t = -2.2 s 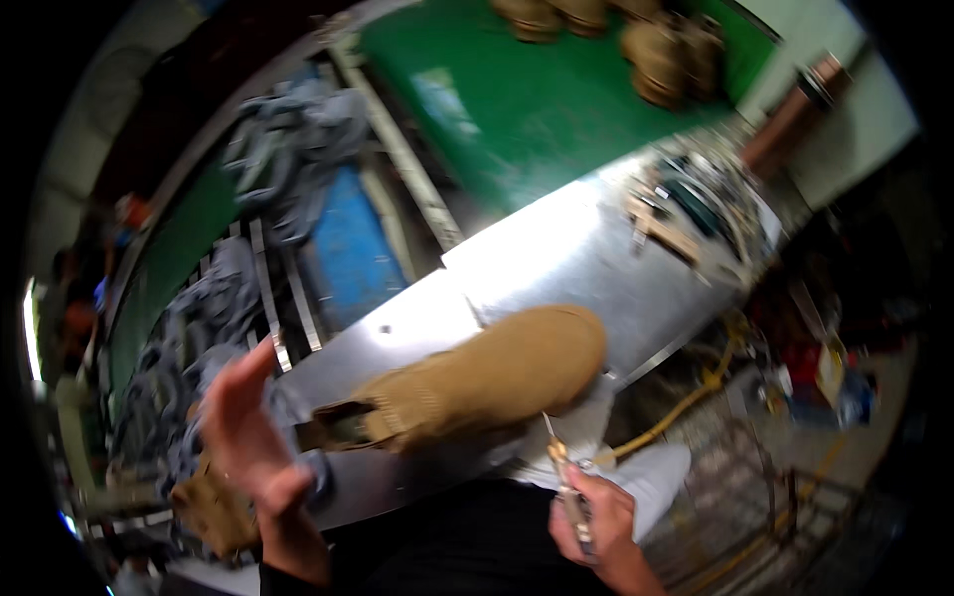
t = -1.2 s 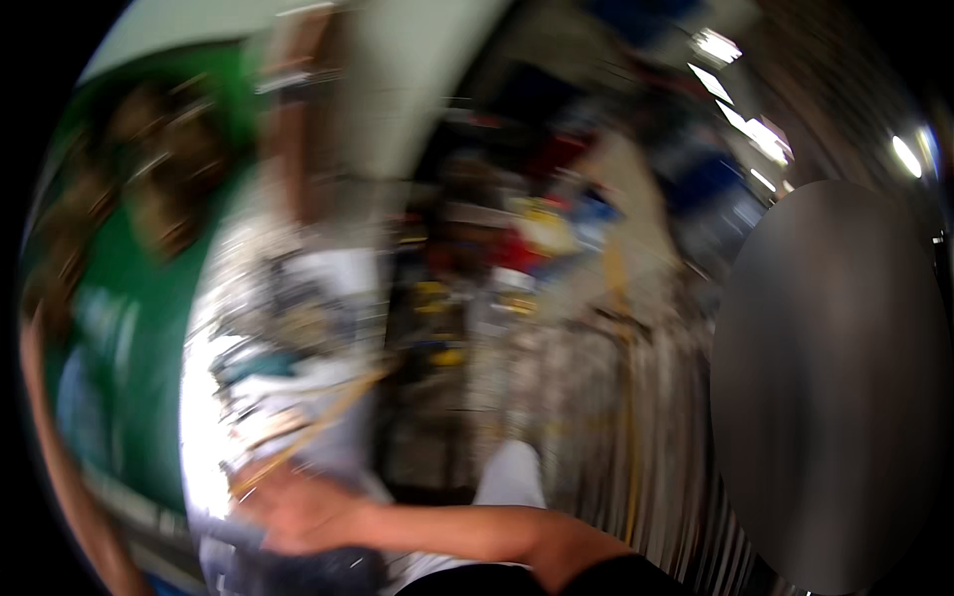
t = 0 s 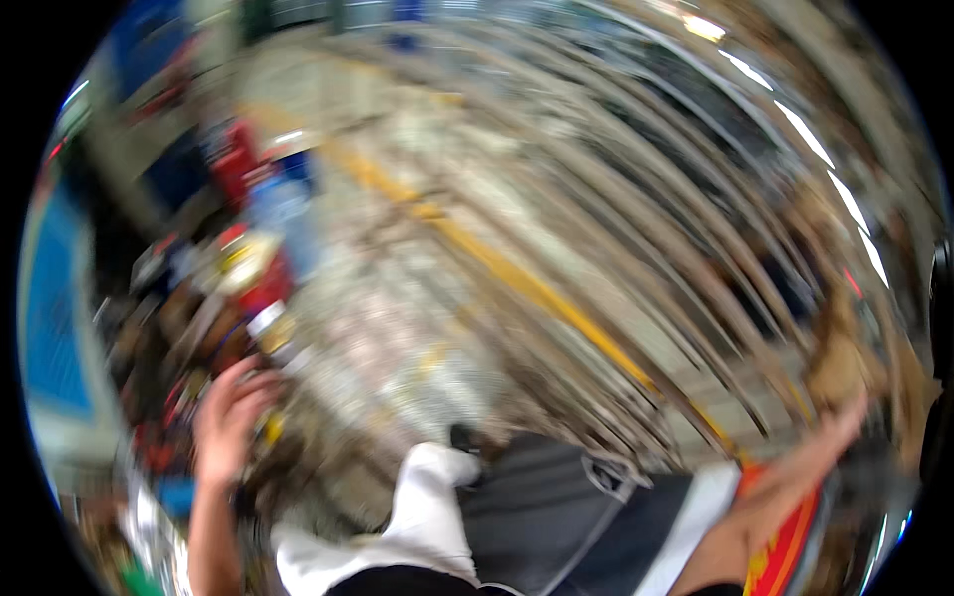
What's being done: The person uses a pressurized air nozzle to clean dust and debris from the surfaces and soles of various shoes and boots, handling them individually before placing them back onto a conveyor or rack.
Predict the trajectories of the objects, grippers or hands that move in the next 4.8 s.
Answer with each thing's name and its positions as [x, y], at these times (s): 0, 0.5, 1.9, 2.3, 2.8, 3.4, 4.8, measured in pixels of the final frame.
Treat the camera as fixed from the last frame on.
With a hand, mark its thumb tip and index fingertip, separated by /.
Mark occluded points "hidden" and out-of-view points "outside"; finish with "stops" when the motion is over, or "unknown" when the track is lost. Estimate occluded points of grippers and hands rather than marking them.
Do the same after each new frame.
tan suede boot: [841, 358] [248, 489] outside outside outside outside outside
left hand: [251, 403]/[244, 362] [154, 579]/[156, 555] unknown
right hand: [854, 374]/[848, 366] outside/[247, 562] unknown

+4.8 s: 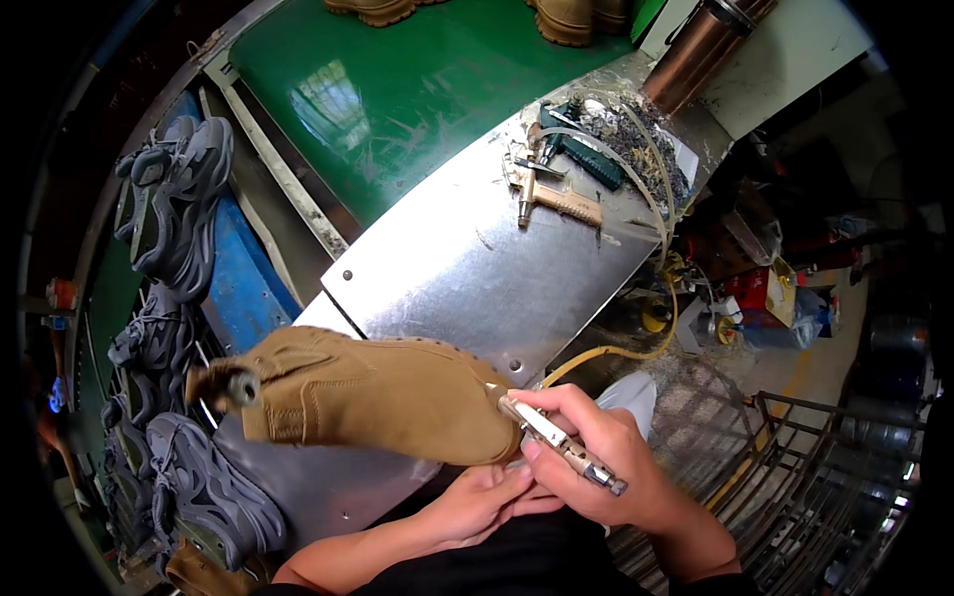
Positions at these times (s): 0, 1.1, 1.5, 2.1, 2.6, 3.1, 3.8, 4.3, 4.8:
tan suede boot: [365, 395] [406, 405] [432, 109] outside stops
air gun with yellow hose: [559, 440] [609, 498] [574, 196] [377, 260] [389, 303] [398, 320] [631, 299] hidden hidden
gray sneaker: [152, 346] [152, 346] [152, 346] [152, 346] [171, 323] hidden hidden hidden hidden
left hand: [533, 463]/[553, 450] [341, 537]/[278, 467] [396, 68]/[362, 60] [134, 345]/[97, 374] [165, 334]/[143, 332] unknown
right hand: [541, 450]/[526, 398] [574, 483]/[577, 452] [512, 330]/[495, 262] [519, 309]/[488, 267] [523, 294]/[500, 257] [524, 291]/[504, 255] [566, 340]/[558, 310] outside unknown

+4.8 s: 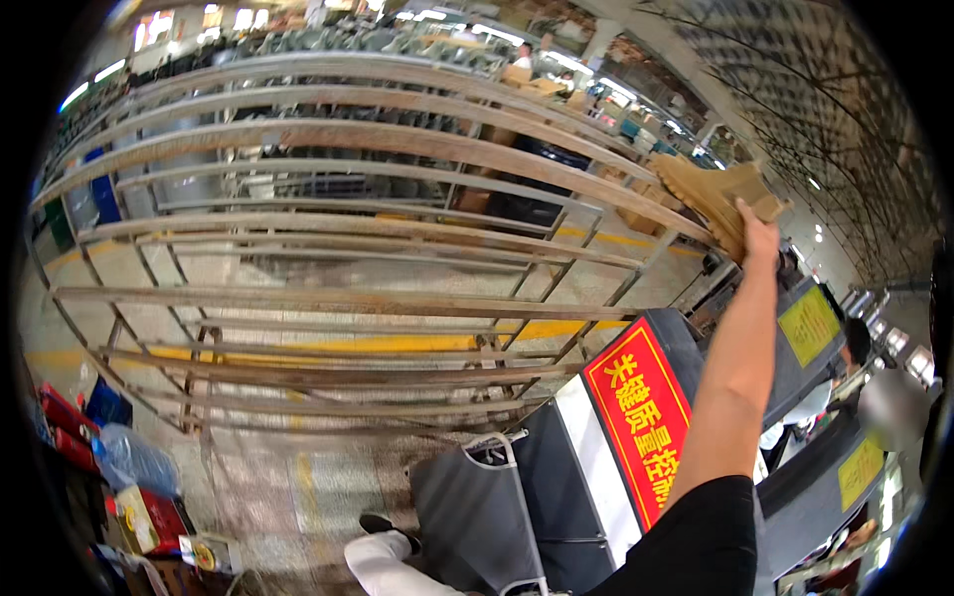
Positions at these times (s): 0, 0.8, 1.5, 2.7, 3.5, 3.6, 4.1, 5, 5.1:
tan suede boot: [718, 200] hidden hidden hidden outside outside outside outside outside
right hand: [738, 200]/[758, 205] outside/[316, 595] unknown

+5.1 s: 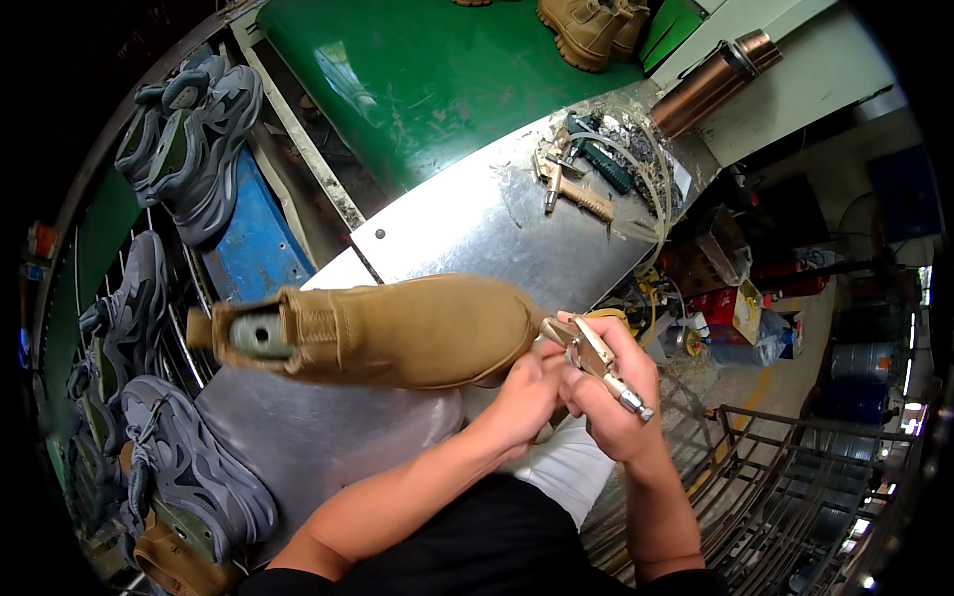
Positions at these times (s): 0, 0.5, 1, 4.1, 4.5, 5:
tan suede boot: [380, 331] [400, 355] [387, 346] outside stops
air gun with yellow hose: [593, 362] [525, 448] [685, 384] hidden hidden hidden
gray sneaker: [130, 302] [130, 302] [130, 302] hidden [154, 312] [151, 277]
left hand: [575, 364]/[585, 349] [374, 539]/[320, 459] [295, 423]/[258, 364] [148, 376]/[131, 381] [150, 369]/[118, 378] [123, 307]/[114, 331]
right hand: [573, 376]/[565, 326] [511, 453]/[528, 406] [675, 404]/[690, 360] [769, 123]/[778, 117] [754, 173]/[759, 169] [710, 238]/[713, 226]

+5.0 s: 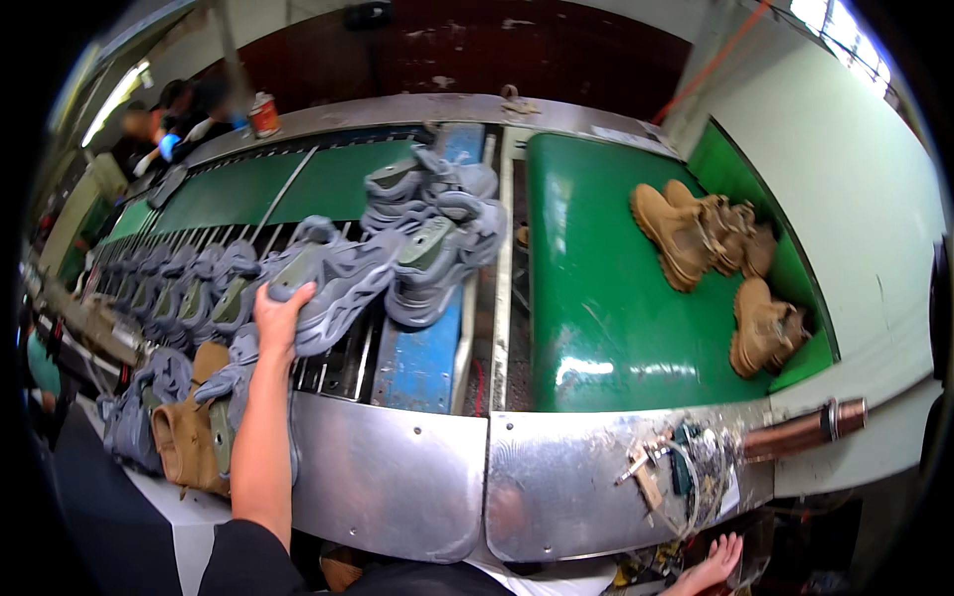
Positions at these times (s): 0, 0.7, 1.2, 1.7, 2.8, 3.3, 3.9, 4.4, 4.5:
air gun with clear hose: [644, 478] [638, 472] [584, 525] [600, 530] [629, 524] [606, 520] [552, 547] [537, 564] [538, 565]
gray sneaker: [331, 283] [369, 383] [376, 416] [393, 415] [522, 479] [516, 458] [498, 439] [454, 422] [442, 415]
left hand: [298, 285]/[274, 282] [354, 411]/[336, 369] [340, 474]/[339, 428] [389, 321]/[387, 325] [552, 452]/[571, 363] [541, 416]/[562, 344] [541, 390]/[556, 320] [464, 316]/[488, 294] [433, 304]/[463, 299]
right hand: [728, 545]/[738, 536] [628, 489]/[648, 463] [567, 537]/[595, 514] [586, 534]/[610, 512] [588, 517]/[619, 472] [579, 526]/[601, 486] [531, 550]/[552, 524] [516, 565]/[532, 540] [517, 565]/[531, 540]

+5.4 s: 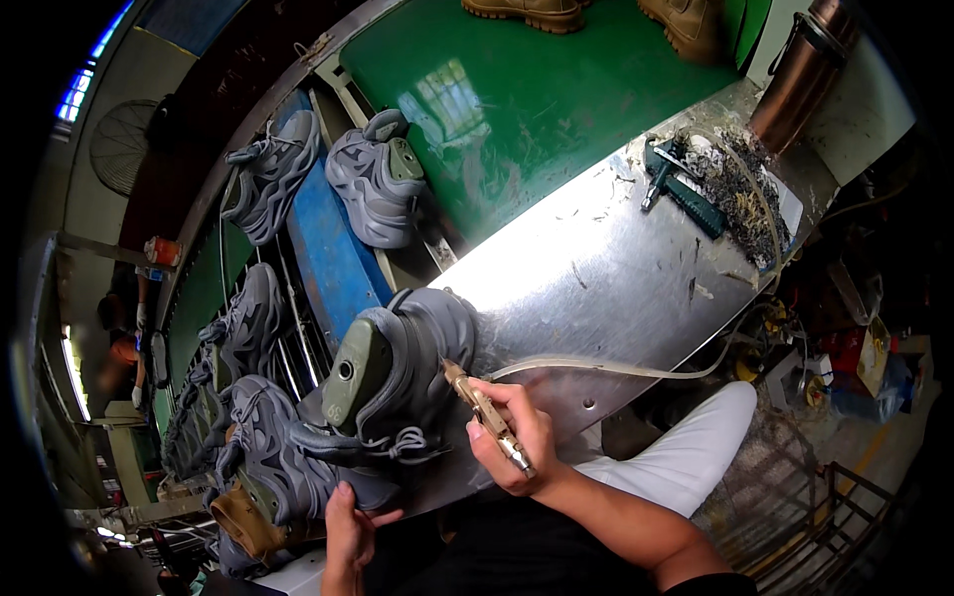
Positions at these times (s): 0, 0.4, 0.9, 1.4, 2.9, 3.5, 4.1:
air gun with clear hose: [489, 417] [488, 416] [506, 444] [480, 375] [612, 489] [620, 436] [611, 398]
gray sneaker: [391, 384] [407, 378] [409, 365] [414, 364] [430, 388] [447, 395] [442, 397]
left hand: [340, 479]/[365, 472] [381, 487]/[426, 485] [392, 471]/[448, 471] [401, 466]/[459, 466] [521, 433]/[588, 457] [380, 588]/[372, 494] [388, 501]/[336, 412]
right hand: [471, 428]/[476, 381] [472, 429]/[477, 382] [489, 454]/[492, 408] [478, 389]/[473, 336] [592, 503]/[599, 449] [602, 449]/[613, 401] [595, 412]/[596, 364]

